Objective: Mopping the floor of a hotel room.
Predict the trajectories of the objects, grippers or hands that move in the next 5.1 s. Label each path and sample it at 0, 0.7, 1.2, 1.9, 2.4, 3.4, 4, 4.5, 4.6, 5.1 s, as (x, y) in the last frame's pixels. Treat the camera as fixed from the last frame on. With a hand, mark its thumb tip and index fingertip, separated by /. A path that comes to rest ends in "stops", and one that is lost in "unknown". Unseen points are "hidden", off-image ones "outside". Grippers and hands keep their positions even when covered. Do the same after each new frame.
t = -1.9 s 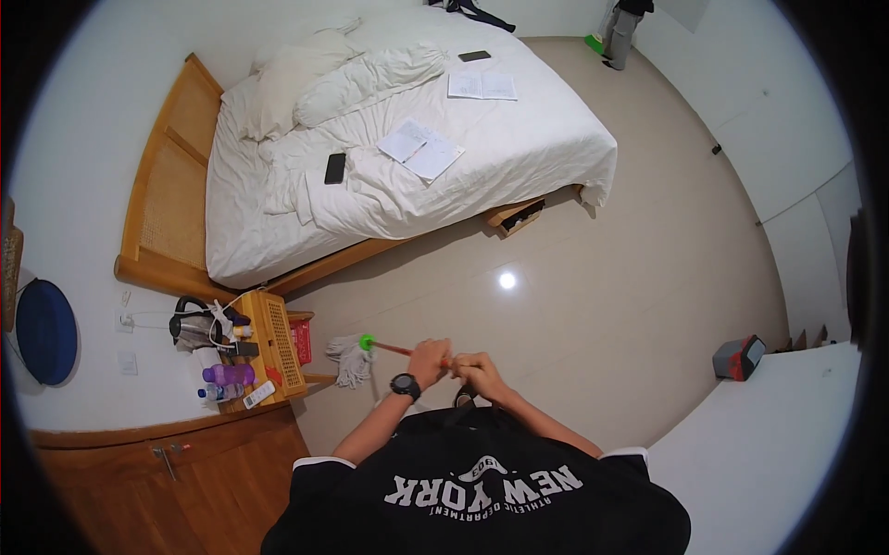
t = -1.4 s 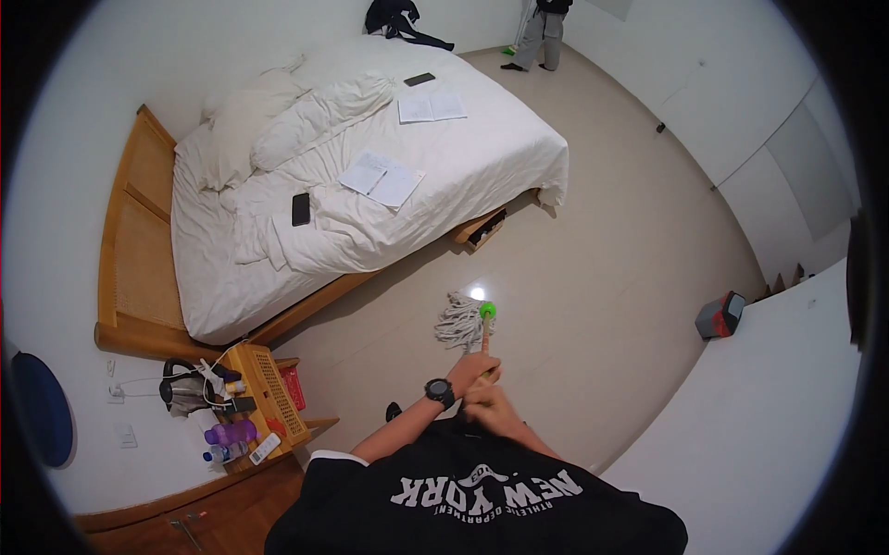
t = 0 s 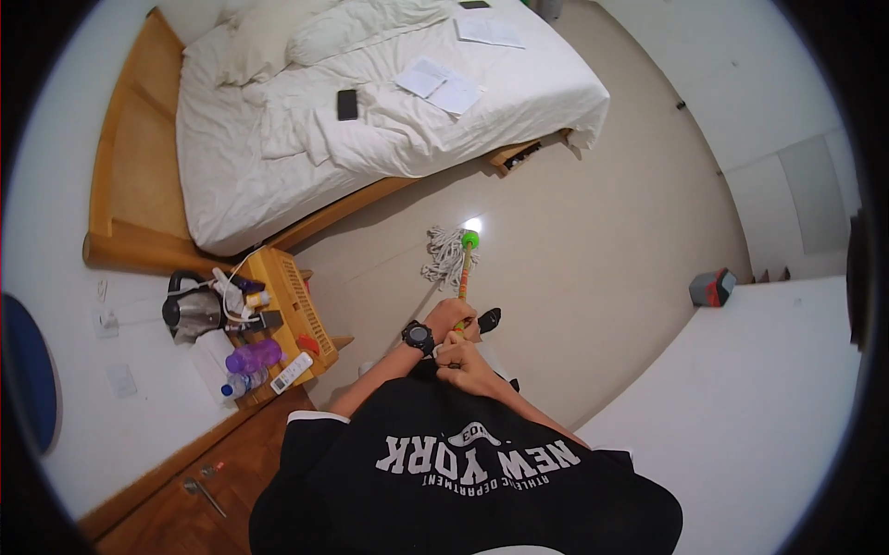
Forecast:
string mop with orange handle and green hub: (469, 241) (354, 295) (428, 258) (387, 295) (329, 305) (318, 298) (369, 296) (353, 305) (379, 322) (360, 327)
left hand: (474, 324)/(465, 321) (456, 330)/(450, 323) (487, 328)/(485, 321) (503, 326)/(497, 322) (440, 323)/(432, 320) (428, 331)/(422, 325) (477, 353)/(472, 350) (456, 385)/(450, 375) (471, 391)/(467, 375) (449, 414)/(443, 377)
right hand: (444, 372)/(456, 370) (478, 351)/(484, 353) (491, 364)/(499, 362) (533, 325)/(537, 333) (456, 327)/(457, 337) (439, 342)/(441, 349) (486, 370)/(504, 377) (451, 407)/(470, 406) (465, 409)/(487, 408) (436, 408)/(450, 403)

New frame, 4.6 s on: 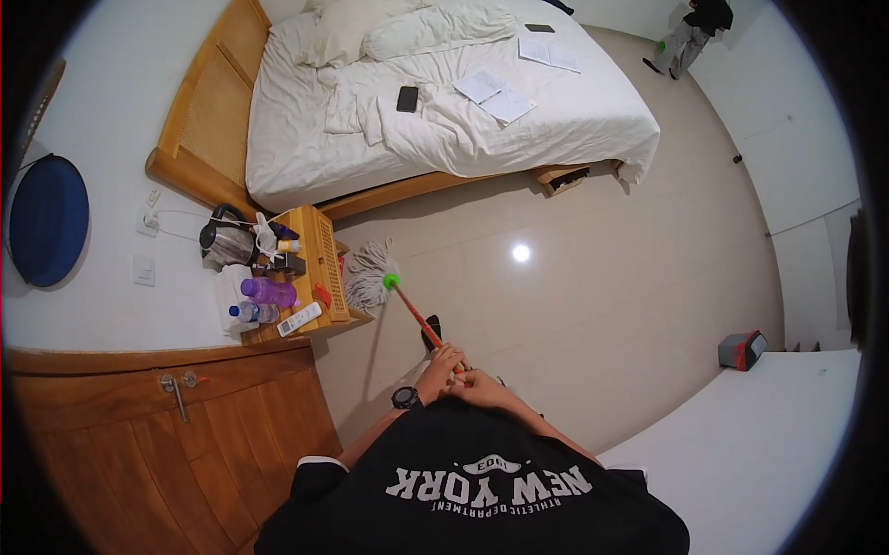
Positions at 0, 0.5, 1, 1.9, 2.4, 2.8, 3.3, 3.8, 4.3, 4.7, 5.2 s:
string mop with orange handle and green hub: (390, 282) (371, 281) (352, 285) (359, 288) (362, 282) (403, 325) (394, 294) (410, 277) (442, 328) (427, 296) (421, 278)
left hand: (462, 377)/(463, 360) (434, 394)/(439, 355) (431, 390)/(421, 353) (436, 402)/(428, 375) (439, 391)/(431, 354) (464, 429)/(461, 409) (459, 400)/(456, 390) (453, 402)/(457, 379) (451, 434)/(456, 412) (449, 444)/(450, 424) (444, 383)/(441, 384)
right hand: (448, 388)/(470, 394) (421, 381)/(436, 380) (408, 377)/(415, 376) (415, 389)/(418, 386) (421, 377)/(425, 380) (450, 410)/(460, 411) (444, 387)/(453, 390) (437, 375)/(443, 381) (451, 431)/(442, 425) (445, 421)/(442, 419) (426, 405)/(423, 393)

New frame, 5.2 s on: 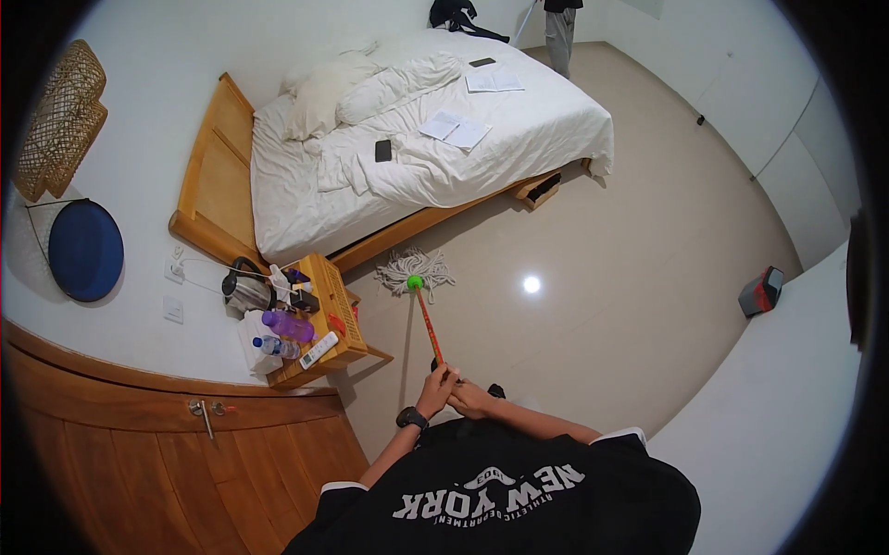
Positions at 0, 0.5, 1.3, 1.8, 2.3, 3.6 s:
string mop with orange handle and green hub: (415, 283) (432, 276) (407, 260) (443, 267) (447, 288) (453, 282)
left hand: (456, 372)/(454, 377) (466, 379)/(461, 378) (467, 349)/(467, 351) (469, 359)/(471, 364) (488, 369)/(498, 369) (504, 375)/(502, 354)
right hand: (445, 402)/(441, 394) (449, 401)/(446, 387) (450, 385)/(459, 377) (441, 396)/(447, 388) (453, 393)/(456, 385) (474, 382)/(477, 374)

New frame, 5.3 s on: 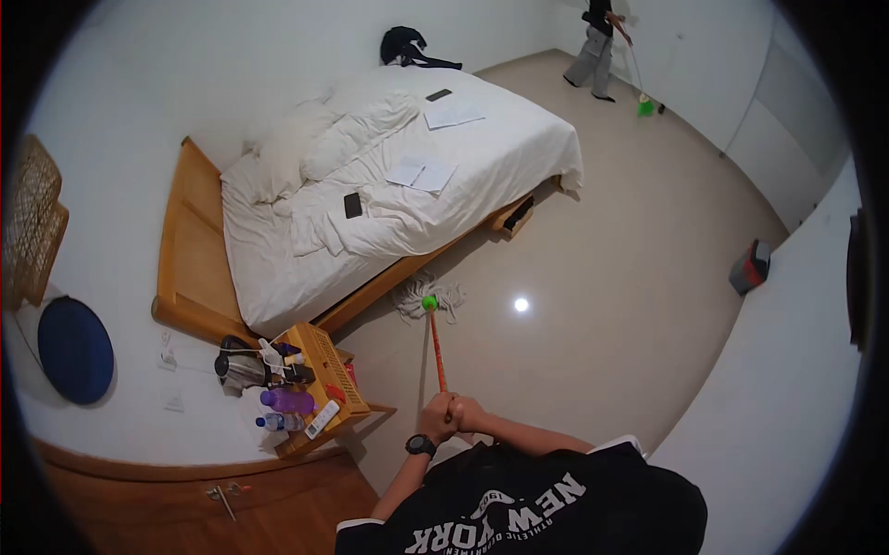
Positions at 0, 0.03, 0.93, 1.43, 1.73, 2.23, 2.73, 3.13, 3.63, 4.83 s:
string mop with orange handle and green hub: (429, 302) (427, 303) (410, 316) (407, 291) (395, 321) (401, 297) (420, 311) (410, 329) (417, 302) (434, 305)
left hand: (466, 409)/(457, 398) (463, 406)/(455, 397) (446, 417)/(445, 401) (409, 401)/(412, 386) (386, 437)/(389, 403) (388, 383)/(391, 378) (394, 407)/(401, 401) (399, 430)/(394, 425) (398, 377)/(391, 388) (420, 406)/(409, 412)
right hand: (449, 421)/(452, 417) (446, 418)/(450, 415) (435, 422)/(440, 421) (395, 403)/(400, 402) (382, 422)/(388, 420) (387, 391)/(393, 392) (389, 411)/(393, 406) (385, 418)/(392, 413) (396, 388)/(402, 383) (399, 413)/(405, 404)

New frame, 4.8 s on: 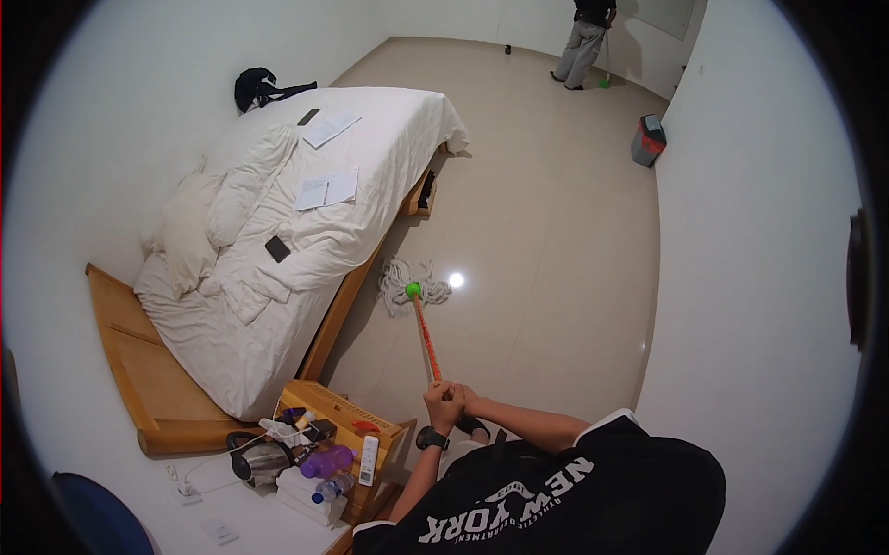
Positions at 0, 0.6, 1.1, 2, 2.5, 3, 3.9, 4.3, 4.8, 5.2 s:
string mop with orange handle and green hub: (414, 290) (461, 334) (503, 355) (497, 335) (524, 358) (509, 315) (540, 361) (529, 333) (543, 385) (556, 436)
left hand: (459, 385)/(453, 397) (521, 401)/(513, 402) (564, 434)/(559, 425) (551, 414)/(541, 409) (561, 427)/(550, 422) (560, 428)/(549, 421) (585, 453)/(573, 448) (573, 441)/(565, 436) (579, 477)/(571, 471) (599, 496)/(593, 489)
right hand: (439, 408)/(439, 397) (472, 419)/(468, 411) (530, 454)/(524, 447) (496, 424)/(490, 412) (521, 449)/(517, 443) (519, 442)/(515, 433) (531, 464)/(527, 455) (533, 450)/(529, 443) (546, 478)/(545, 472) (565, 496)/(565, 488)

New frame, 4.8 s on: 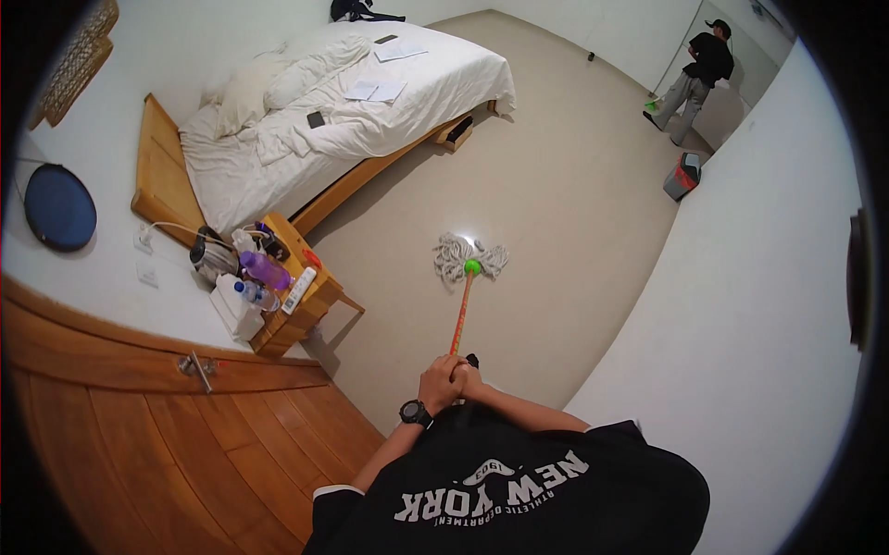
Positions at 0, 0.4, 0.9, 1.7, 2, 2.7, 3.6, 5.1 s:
string mop with orange handle and green hub: (472, 268) (464, 316) (460, 310) (483, 288) (487, 277) (490, 269) (452, 237) (371, 189)
left hand: (470, 371)/(466, 364) (480, 397)/(478, 389) (475, 394)/(471, 388) (484, 384)/(481, 376) (500, 390)/(494, 380) (514, 366)/(504, 362) (549, 296)/(532, 279) (451, 278)/(440, 248)
right hand: (445, 381)/(448, 376) (454, 406)/(458, 399) (448, 408)/(453, 401) (454, 390)/(457, 384) (456, 386)/(459, 375) (479, 398)/(472, 383) (522, 332)/(511, 328) (434, 287)/(434, 276)

